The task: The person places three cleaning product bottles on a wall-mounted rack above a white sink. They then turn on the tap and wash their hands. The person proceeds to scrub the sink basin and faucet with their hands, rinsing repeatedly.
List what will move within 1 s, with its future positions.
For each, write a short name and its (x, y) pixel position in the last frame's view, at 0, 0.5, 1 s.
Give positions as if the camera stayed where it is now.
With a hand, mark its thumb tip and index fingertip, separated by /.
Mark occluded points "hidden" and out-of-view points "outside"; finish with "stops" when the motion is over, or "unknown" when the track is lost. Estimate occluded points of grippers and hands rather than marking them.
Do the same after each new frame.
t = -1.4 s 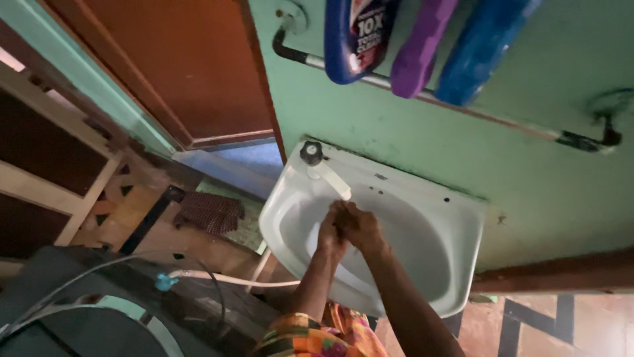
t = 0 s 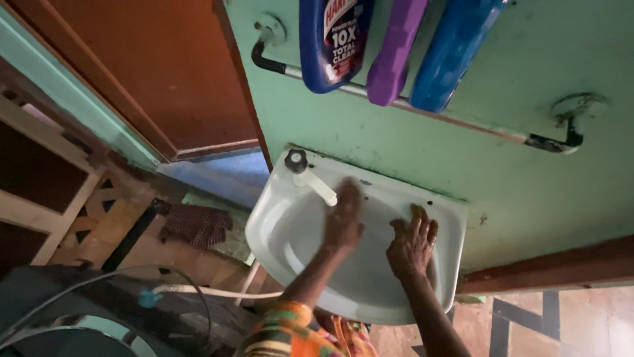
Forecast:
left hand: (365, 228)/(358, 191) (323, 221)/(326, 182) (333, 212)/(340, 182)

